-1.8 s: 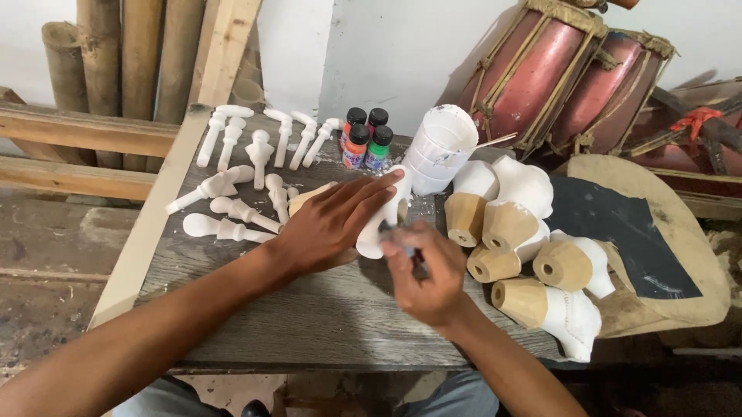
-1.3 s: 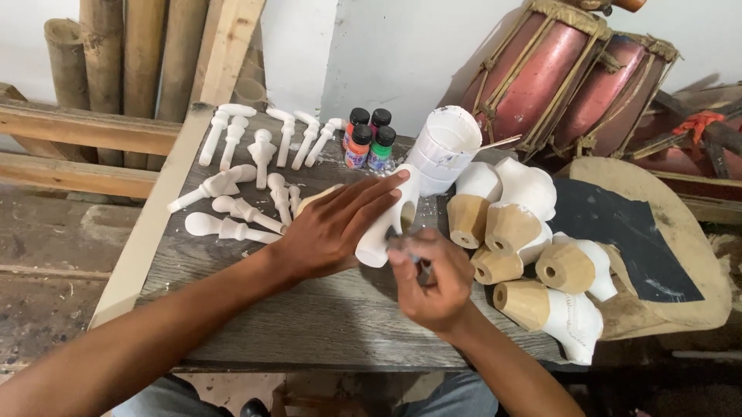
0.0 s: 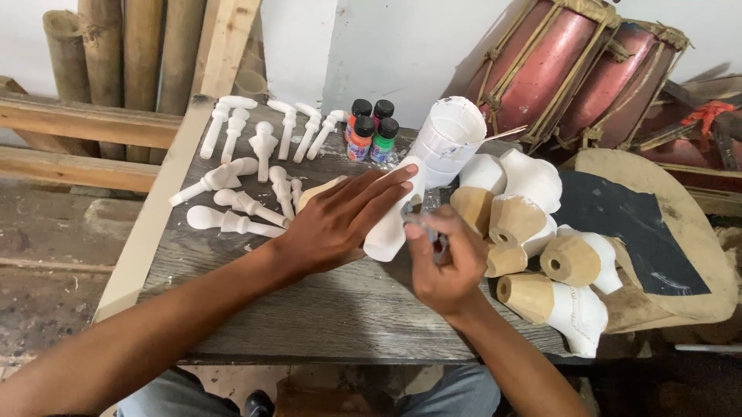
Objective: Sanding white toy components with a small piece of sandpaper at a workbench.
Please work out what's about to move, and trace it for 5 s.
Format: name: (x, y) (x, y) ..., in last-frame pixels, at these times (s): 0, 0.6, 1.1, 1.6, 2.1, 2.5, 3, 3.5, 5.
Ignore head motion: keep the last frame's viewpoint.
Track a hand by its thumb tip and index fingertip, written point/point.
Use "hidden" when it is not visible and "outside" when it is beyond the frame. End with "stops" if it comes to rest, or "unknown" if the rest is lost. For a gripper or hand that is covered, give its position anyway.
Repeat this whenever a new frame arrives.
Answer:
white-painted wooden puppet torso: (383, 214) (384, 226) (381, 221) (373, 206) (390, 221) (391, 203) (392, 202) (393, 208) (374, 214)
small gray piece of sandpaper: (419, 222) (434, 201) (440, 197) (411, 230) (438, 205) (437, 211) (440, 211) (444, 201) (397, 215)
left hand: (386, 211)/(409, 188) (394, 232)/(408, 201) (393, 267)/(401, 179) (391, 248)/(381, 164) (409, 251)/(410, 176) (402, 242)/(421, 204) (396, 243)/(417, 208) (377, 241)/(405, 208) (384, 186)/(390, 173)
right hand: (415, 228)/(414, 228) (427, 197)/(423, 199) (441, 195)/(431, 197) (401, 231)/(408, 231) (437, 210)/(439, 214) (429, 222)/(427, 232) (441, 219)/(437, 224) (443, 208)/(441, 206) (402, 220)/(394, 224)

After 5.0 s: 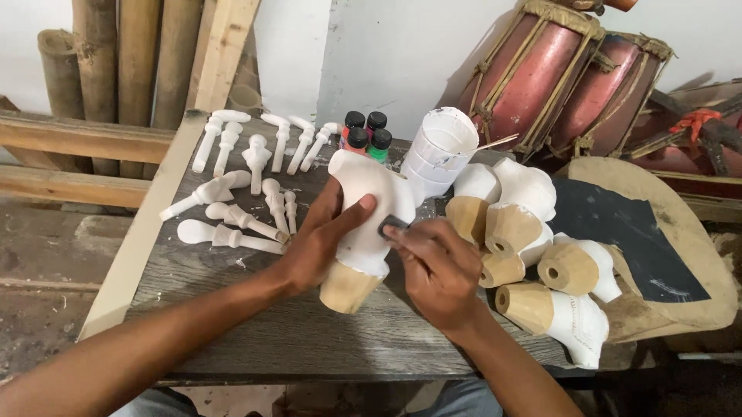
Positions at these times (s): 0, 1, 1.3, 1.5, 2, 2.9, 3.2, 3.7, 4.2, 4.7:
white-painted wooden puppet torso: (369, 225) (372, 220) (373, 217) (371, 216) (376, 214) (369, 213) (380, 221) (380, 228) (365, 213) (388, 222)
small gray piece of sandpaper: (392, 226) (379, 235) (391, 231) (377, 243) (425, 223) (403, 240) (433, 233) (436, 213) (407, 220) (433, 203)
left hand: (378, 197)/(384, 184) (373, 197)/(379, 195) (381, 197)/(389, 191) (376, 196)/(387, 191) (397, 254)/(365, 171) (374, 229)/(349, 158) (386, 251)/(360, 173) (390, 258)/(375, 179) (373, 225)/(343, 153) (398, 253)/(384, 175)
right hand: (397, 231)/(389, 235) (384, 248)/(381, 252) (401, 234)/(387, 236) (382, 249)/(374, 253) (433, 228)/(435, 232) (396, 248)/(409, 247) (432, 238)/(436, 237) (441, 220)/(434, 214) (402, 225)/(407, 224) (444, 205)/(434, 204)

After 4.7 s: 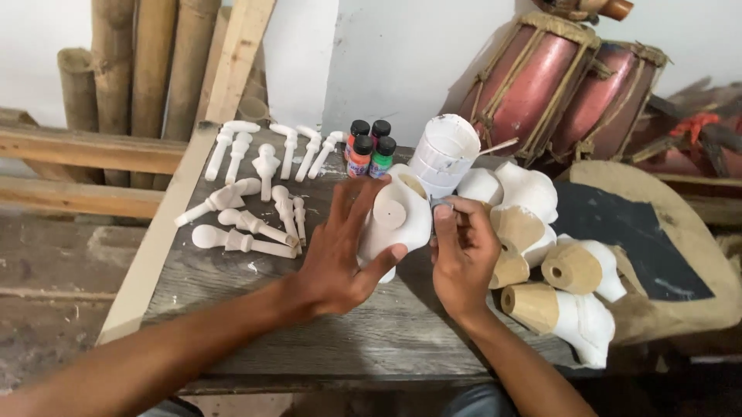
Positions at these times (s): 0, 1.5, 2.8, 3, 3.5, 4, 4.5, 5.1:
white-painted wooden puppet torso: (394, 222) (382, 206) (382, 224) (378, 221) (378, 224) (368, 219) (366, 221) (370, 214)
small gray piece of sandpaper: (437, 205) (413, 237) (426, 217) (410, 224) (392, 229) (383, 234) (377, 238) (395, 241)
left hand: (404, 252)/(389, 178) (382, 230)/(355, 164) (403, 223)/(375, 180) (382, 195)/(369, 176) (373, 188)/(369, 181) (391, 204)/(352, 183) (382, 198)/(347, 190) (392, 188)/(350, 176)
right hand: (448, 207)/(438, 206) (407, 242)/(414, 244) (423, 219)/(426, 209) (404, 233)/(408, 225) (400, 234)/(393, 231) (392, 240)/(386, 237) (390, 245)/(381, 239) (405, 254)/(400, 241)

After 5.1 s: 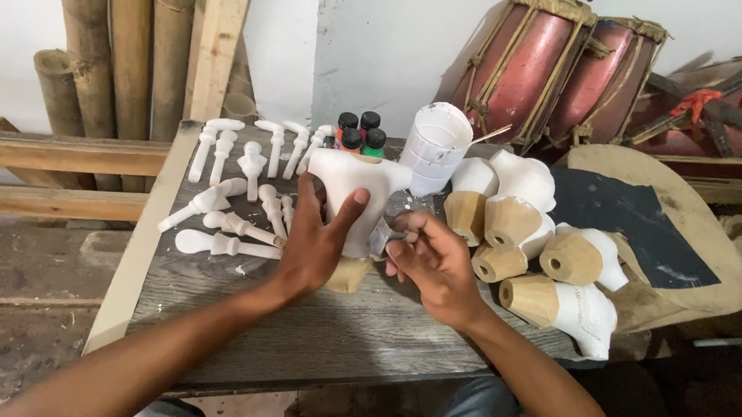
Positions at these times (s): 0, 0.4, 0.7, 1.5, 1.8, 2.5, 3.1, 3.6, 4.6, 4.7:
white-painted wooden puppet torso: (356, 211) (359, 215) (361, 214) (358, 214) (365, 219) (366, 222) (365, 220) (367, 219) (358, 204) (355, 194)
small gray piece of sandpaper: (384, 237) (394, 225) (407, 221) (404, 215) (398, 228) (402, 235) (382, 249) (391, 252) (390, 232) (387, 225)
left hand: (375, 183)/(334, 171) (385, 190)/(331, 172) (392, 229)/(327, 168) (375, 198)/(326, 163) (373, 192)/(347, 167) (375, 201)/(349, 166) (377, 204)/(346, 174) (368, 198)/(343, 165) (368, 199)/(326, 154) (363, 194)/(324, 153)
right hand: (394, 251)/(389, 237) (413, 230)/(403, 209) (419, 221)/(412, 215) (400, 220)/(402, 207) (380, 229)/(405, 227) (385, 231)/(403, 236) (370, 246)/(381, 246) (375, 243)/(389, 250) (375, 222)/(401, 229) (364, 217)/(388, 222)

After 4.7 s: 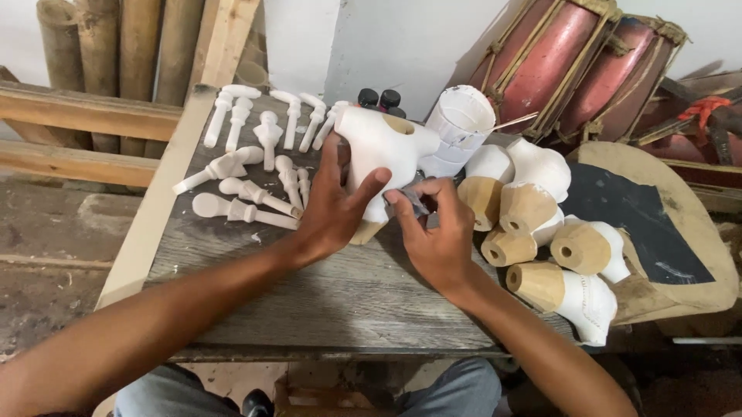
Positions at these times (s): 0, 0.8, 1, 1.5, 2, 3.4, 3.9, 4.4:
white-painted wooden puppet torso: (380, 168) (371, 162) (374, 168) (376, 163) (379, 160) (377, 153) (392, 146) (387, 153)
small gray piece of sandpaper: (409, 202) (392, 204) (397, 210) (392, 209) (401, 205) (400, 204) (411, 199) (413, 192)
left hand: (393, 167)/(350, 125) (371, 150)/(359, 148) (365, 161)/(361, 146) (359, 156)/(366, 148) (392, 158)/(371, 149) (376, 161)/(363, 147) (396, 153)/(376, 146) (406, 166)/(374, 153)
right hand: (387, 192)/(410, 199) (380, 199)/(390, 196) (371, 204)/(390, 201) (374, 212)/(383, 207) (377, 200)/(386, 196) (383, 193)/(394, 215) (397, 192)/(404, 208) (407, 189)/(401, 204)

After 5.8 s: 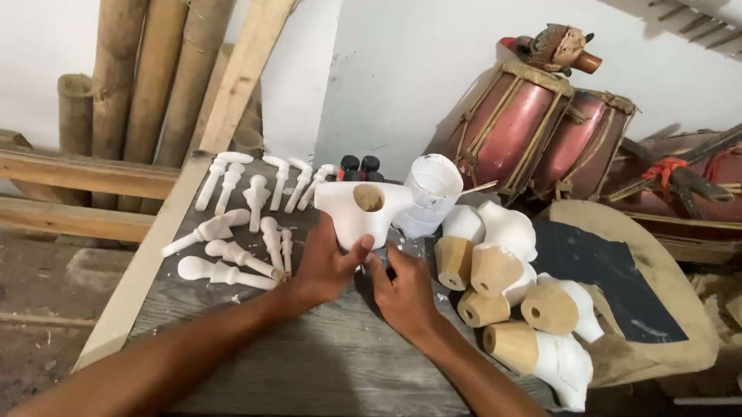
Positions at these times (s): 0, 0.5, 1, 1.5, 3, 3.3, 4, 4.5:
small gray piece of sandpaper: (380, 257) (387, 255) (386, 264) (387, 257) (386, 253) (394, 247) (383, 256) (388, 253)
left hand: (377, 233)/(351, 224) (385, 240)/(354, 205) (378, 250)/(348, 209) (386, 241)/(354, 216) (381, 237)/(354, 219) (380, 238)/(352, 217) (379, 237)/(357, 218) (388, 240)/(362, 214)
right hand: (371, 252)/(368, 262) (380, 251)/(376, 262) (377, 254)/(378, 271) (379, 255)/(379, 270) (392, 255)/(389, 262) stops

